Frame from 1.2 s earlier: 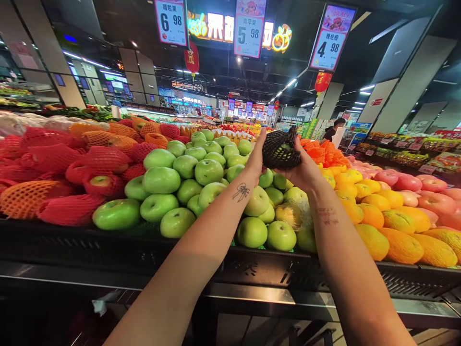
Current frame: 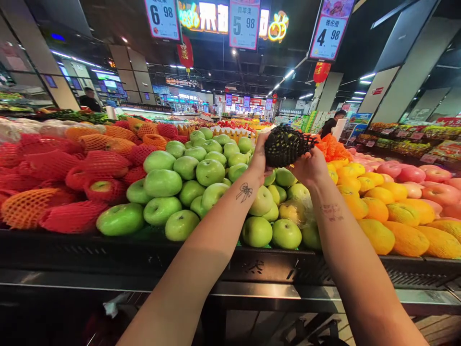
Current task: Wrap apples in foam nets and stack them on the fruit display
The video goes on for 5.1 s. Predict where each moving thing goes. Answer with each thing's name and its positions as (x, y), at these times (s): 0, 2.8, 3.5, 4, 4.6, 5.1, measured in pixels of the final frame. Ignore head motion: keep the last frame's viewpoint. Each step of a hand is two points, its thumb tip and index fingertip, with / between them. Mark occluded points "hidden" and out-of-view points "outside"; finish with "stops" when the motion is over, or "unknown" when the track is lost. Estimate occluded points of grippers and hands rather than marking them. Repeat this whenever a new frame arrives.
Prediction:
green apple in black foam net: (285, 147) (281, 152) (279, 146) (288, 143) (281, 128) (263, 141)
left hand: (258, 129)/(274, 145) (275, 139)/(277, 147) (277, 132)/(276, 138) (280, 133)/(281, 138) (289, 185)/(279, 172) (282, 195)/(277, 175)
right hand: (298, 139)/(298, 151) (279, 166)/(284, 140) (280, 157)/(289, 139) (275, 156)/(295, 129) (272, 130)/(291, 124) (261, 149)/(268, 132)

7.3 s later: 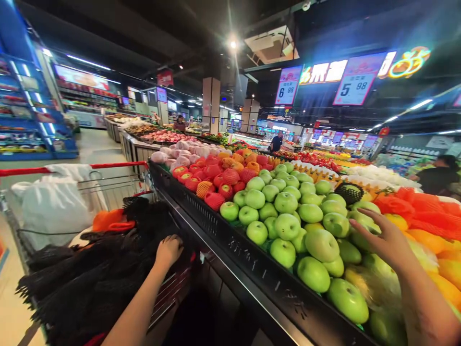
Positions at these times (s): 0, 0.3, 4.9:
left hand: (180, 248)/(182, 248) (177, 233)/(178, 234) (373, 236)/(370, 223)
right hand: (350, 220)/(354, 211) (348, 220)/(350, 212) (372, 215)/(355, 214)

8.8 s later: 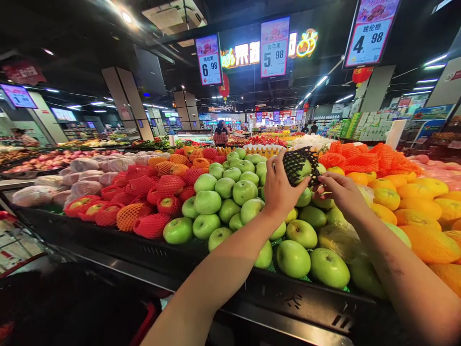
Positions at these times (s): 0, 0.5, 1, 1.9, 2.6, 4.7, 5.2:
green apple: (298, 167) (314, 182) (319, 170) (269, 165) (281, 162) stops
black foam net: (302, 166) (318, 181) (323, 170) (270, 164) (279, 162) stops
left hand: (307, 177)/(287, 150) (302, 187)/(317, 158) (305, 173)/(292, 162) (282, 165)/(264, 156) (303, 181)/(310, 176) (37, 325)/(31, 324) outside
right hand: (314, 176)/(317, 184) (314, 174)/(309, 175) (314, 177)/(319, 165) (308, 183)/(317, 159) (299, 205)/(298, 191) unknown

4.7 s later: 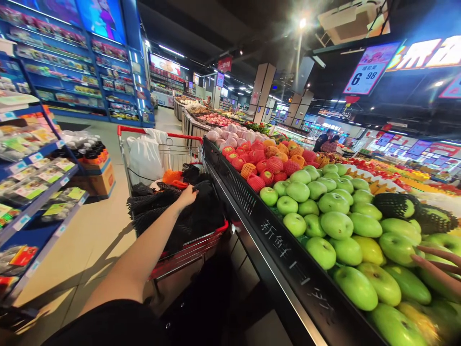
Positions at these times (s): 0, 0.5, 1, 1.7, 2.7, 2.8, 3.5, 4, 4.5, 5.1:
green apple: hidden hidden hidden hidden hidden hidden hidden (440, 228) (443, 230) (443, 250)
black foam net: hidden (199, 161) outside outside outside outside outside outside (459, 260) outside
black foam net: hidden hidden hidden (384, 203) (375, 207) stops
left hand: (201, 192)/(199, 190) (201, 168)/(199, 165) (456, 240)/(456, 234) (391, 232)/(384, 221) (410, 235)/(410, 229) (426, 257)/(416, 244) (394, 262)/(417, 249) (439, 235)/(442, 209) (436, 234)/(442, 208) (442, 252)/outside

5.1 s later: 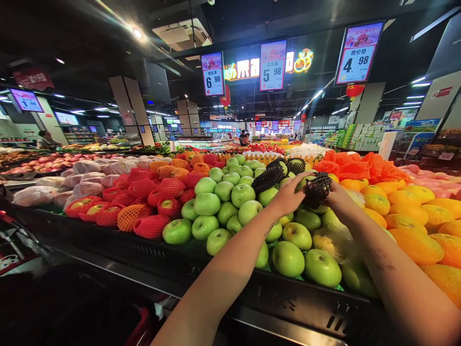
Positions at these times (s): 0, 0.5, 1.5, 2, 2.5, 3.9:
green apple: (307, 185) (309, 186) (305, 182) (304, 185) (332, 175) hidden
black foam net: (318, 188) (317, 184) (312, 186) (298, 185) (325, 175) hidden
black foam net: (267, 179) (267, 179) (267, 179) (267, 179) (271, 179) (305, 172)
left hand: (307, 187)/(318, 175) (320, 199)/(312, 176) (297, 175)/(296, 179) (303, 177)/(299, 177) (275, 187)/(270, 185) (282, 177)/(285, 172)
right hand: (307, 190)/(308, 182) (316, 181)/(310, 180) (318, 178)/(319, 179) (299, 200)/(306, 166) (313, 177)/(337, 160) (308, 183)/(310, 178)

